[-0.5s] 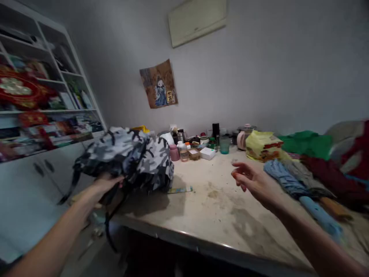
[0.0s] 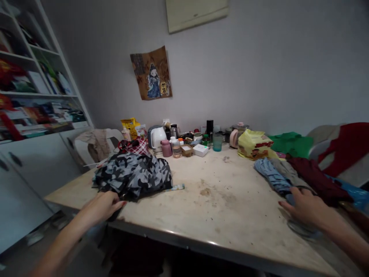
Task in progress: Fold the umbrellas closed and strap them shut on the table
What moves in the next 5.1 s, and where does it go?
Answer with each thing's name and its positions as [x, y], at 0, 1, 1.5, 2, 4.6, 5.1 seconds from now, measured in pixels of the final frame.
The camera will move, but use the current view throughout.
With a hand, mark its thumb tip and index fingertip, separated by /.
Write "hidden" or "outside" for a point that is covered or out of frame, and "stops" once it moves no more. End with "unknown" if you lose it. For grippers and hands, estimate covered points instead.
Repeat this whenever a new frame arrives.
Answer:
light blue umbrella: [276, 178] [200, 148] [235, 131] [210, 120] [133, 157] [132, 158]
grey umbrella with wooden handle: [293, 176] [293, 176] [293, 176] [293, 176] [293, 176] [265, 130]
left hand: [123, 200]/[116, 207] [202, 152]/[197, 162] [212, 162]/[222, 160] [221, 174]/[221, 181] [132, 181]/[128, 180] [203, 184]/[205, 181]
right hand: [278, 197]/[286, 195] [224, 175]/[221, 170] [234, 164]/[237, 169] [229, 153]/[235, 156] unknown

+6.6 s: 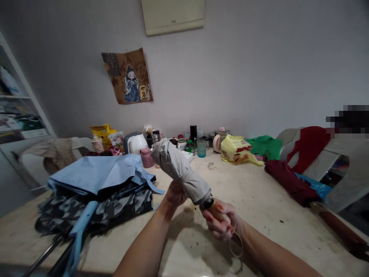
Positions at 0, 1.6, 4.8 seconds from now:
grey umbrella with wooden handle: [182, 171] [157, 131] hidden
left hand: [187, 180]/[186, 179] [179, 139]/[179, 149] unknown
right hand: [219, 206]/[211, 218] [187, 204]/[191, 201] [212, 223]/[203, 208]

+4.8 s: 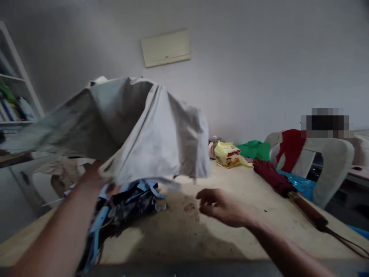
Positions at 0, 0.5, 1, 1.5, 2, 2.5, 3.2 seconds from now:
grey umbrella with wooden handle: hidden [123, 188] [115, 188] stops
maroon umbrella: [273, 178] [273, 178] [222, 167] [186, 160] [184, 166] [219, 150] [190, 126]

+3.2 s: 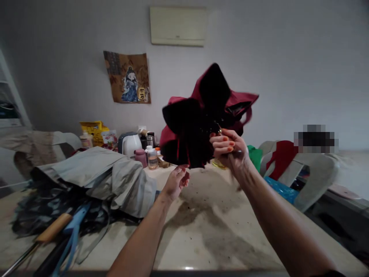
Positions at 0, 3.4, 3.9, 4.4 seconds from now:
maroon umbrella: [205, 119] hidden [218, 137] [218, 169]
left hand: [188, 168]/[188, 167] [150, 146]/[147, 139] unknown

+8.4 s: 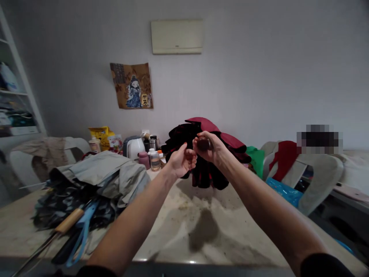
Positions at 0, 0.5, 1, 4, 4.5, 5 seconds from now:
maroon umbrella: [205, 148] [186, 132] [194, 114] [227, 143] [220, 144] [212, 149]
left hand: [190, 140]/[197, 152] [191, 129]/[197, 134] [192, 123]/[192, 126] [171, 150]/[168, 146] [221, 141]/[214, 121] [179, 140]/[174, 137]
right hand: [196, 134]/[201, 135] [189, 156]/[193, 154] [189, 152]/[192, 151] [216, 172]/[218, 175] stops

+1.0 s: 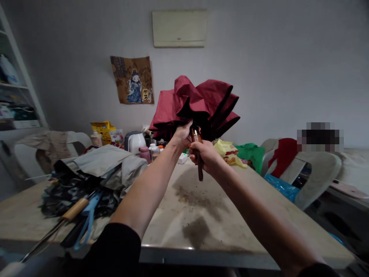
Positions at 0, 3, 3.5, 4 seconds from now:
maroon umbrella: [195, 109] [227, 140] [220, 140] [212, 145]
left hand: [193, 118]/[193, 122] [172, 144]/[169, 140] [221, 136]/[215, 116] [180, 134]/[175, 131]
right hand: [189, 147]/[192, 145] [215, 168]/[217, 170] stops

